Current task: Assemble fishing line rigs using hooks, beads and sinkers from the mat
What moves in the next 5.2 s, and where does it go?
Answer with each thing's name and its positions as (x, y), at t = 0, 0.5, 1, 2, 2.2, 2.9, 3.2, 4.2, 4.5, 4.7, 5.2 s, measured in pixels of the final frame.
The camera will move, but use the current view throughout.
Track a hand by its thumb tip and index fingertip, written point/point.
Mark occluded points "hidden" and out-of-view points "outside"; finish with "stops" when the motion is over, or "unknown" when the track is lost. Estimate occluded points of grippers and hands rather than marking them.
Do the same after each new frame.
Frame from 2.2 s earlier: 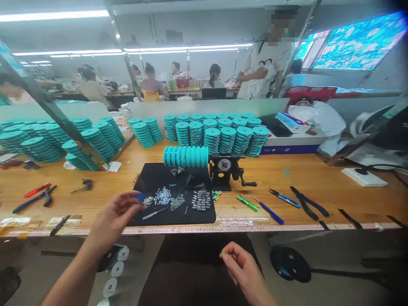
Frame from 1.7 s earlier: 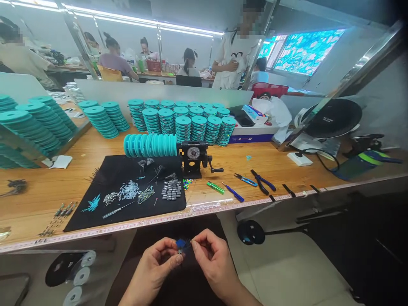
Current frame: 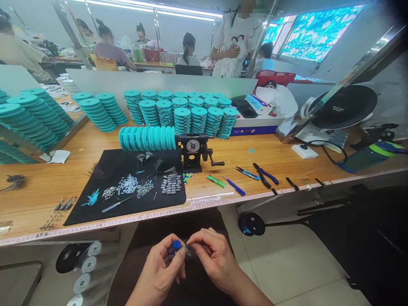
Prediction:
blue-tabbed bundle of wire threaders: (177, 246) (177, 245) (177, 244) (181, 244) (181, 244) (182, 248) (177, 252) (173, 252) (173, 253) (173, 252) (170, 248)
left hand: (190, 245)/(185, 257) (190, 244)/(185, 257) (190, 242)/(185, 259) (191, 244)/(186, 261) (192, 245)/(186, 260) (192, 249)/(194, 258) (197, 263)/(191, 248) (183, 252)/(182, 258) (181, 255)/(180, 259) (184, 253)/(183, 257) (184, 246)/(181, 256)

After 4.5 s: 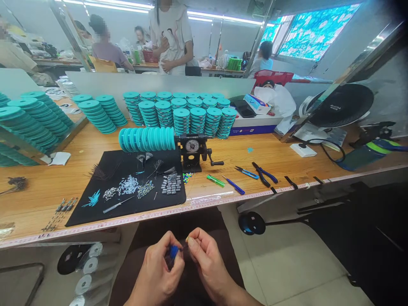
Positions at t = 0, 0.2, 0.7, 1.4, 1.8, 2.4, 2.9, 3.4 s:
blue-tabbed bundle of wire threaders: (173, 252) (174, 250) (171, 247) (174, 252) (169, 253) (164, 256) (166, 256) (166, 251)
fishing line rig with beads: (186, 241) (186, 242) (186, 240) (185, 243) (183, 248) (184, 251) (182, 255) (188, 254)
left hand: (182, 254)/(181, 257) (185, 252)/(184, 255) (185, 244)/(182, 254) (181, 251)/(181, 258) (181, 252)/(182, 257) (183, 254)/(183, 262) (180, 253)/(178, 268) (179, 248)/(179, 259)
right hand: (189, 238)/(190, 247) (190, 239)/(191, 248) (188, 238)/(189, 247) (188, 240)/(188, 249) (186, 256)/(183, 251) (190, 258)/(185, 251) (186, 259)/(190, 265) (190, 256)/(199, 259)

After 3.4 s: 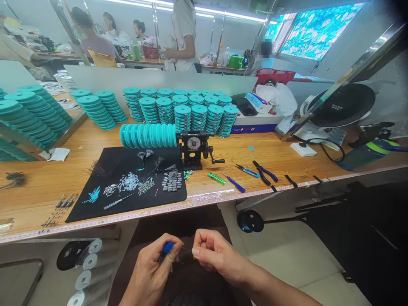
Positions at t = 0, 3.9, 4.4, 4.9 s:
blue-tabbed bundle of wire threaders: (168, 247) hidden hidden (83, 179)

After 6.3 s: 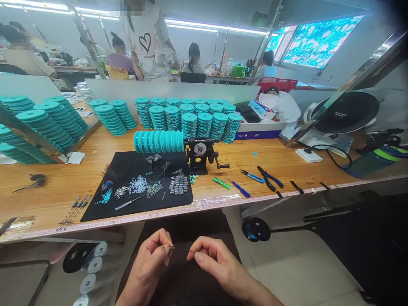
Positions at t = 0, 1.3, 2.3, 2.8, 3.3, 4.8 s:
fishing line rig with beads: (172, 247) (193, 240) (197, 247) (196, 245) (195, 244) (199, 231)
left hand: (172, 242)/(167, 255) (190, 242)/(188, 254) (192, 239)/(203, 252) (199, 249)/(195, 263) (194, 241)/(197, 259) (195, 239)/(200, 232)
right hand: (192, 254)/(188, 262) (197, 236)/(194, 242) (200, 223)/(202, 230) (199, 236)/(197, 241) (196, 239)/(200, 253) (206, 233)/(200, 237)

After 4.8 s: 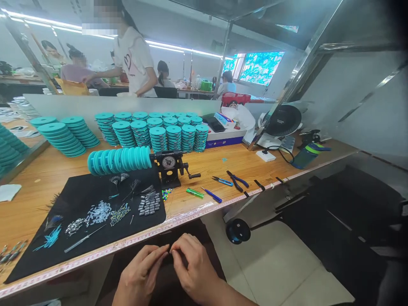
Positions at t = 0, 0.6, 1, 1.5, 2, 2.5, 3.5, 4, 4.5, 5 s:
blue-handled needle tool: (213, 196) (213, 196) (213, 196) (213, 196) (186, 235) (172, 253) (161, 254) (156, 255) stops
fishing line rig with beads: (170, 250) (168, 265) (168, 259) (169, 256) (164, 258) (159, 253) (157, 260) (153, 245) (156, 254) (151, 245)
left hand: (166, 261)/(171, 251) (172, 265)/(170, 278) (168, 262)/(171, 263) (168, 259)/(169, 262) (164, 258)/(168, 265) (157, 259)/(161, 256) (156, 255)/(157, 268) (150, 249)/(154, 255) (154, 253)/(153, 265) (145, 251)/(149, 253)
right hand: (177, 251)/(170, 257) (167, 258)/(167, 261) (173, 252)/(172, 259) (200, 205)/(198, 206) (179, 237)/(180, 234) (167, 259)/(163, 260) (168, 266)/(156, 266) (160, 255)/(155, 248) (167, 257)/(154, 259) (158, 254)/(151, 250)

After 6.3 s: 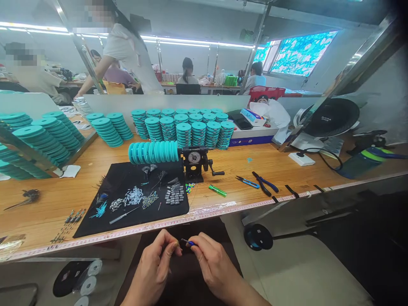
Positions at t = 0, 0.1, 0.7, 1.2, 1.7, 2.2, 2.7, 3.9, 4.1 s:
blue-handled needle tool: (191, 243) (191, 244) (204, 257) (201, 255) (190, 261) (191, 270) (194, 269) (200, 264) (200, 263)
fishing line rig with beads: (179, 247) (180, 245) (186, 248) (186, 247) (180, 252) (181, 258) (188, 255) (191, 252) (191, 258)
left hand: (177, 241)/(178, 252) (177, 243)/(179, 250) (185, 250)/(187, 253) (181, 249)/(184, 233) (183, 248)/(186, 238) (181, 252)/(183, 248) (187, 256)/(188, 253) (191, 256)/(190, 263) (195, 255)/(188, 266)
right hand: (194, 246)/(186, 250) (195, 247)/(186, 246) (196, 257)/(187, 253) (198, 256)/(187, 251) (189, 261)/(183, 256) (195, 270)/(185, 261) (201, 264)/(188, 257) (201, 257)/(196, 274) (202, 262)/(193, 272)

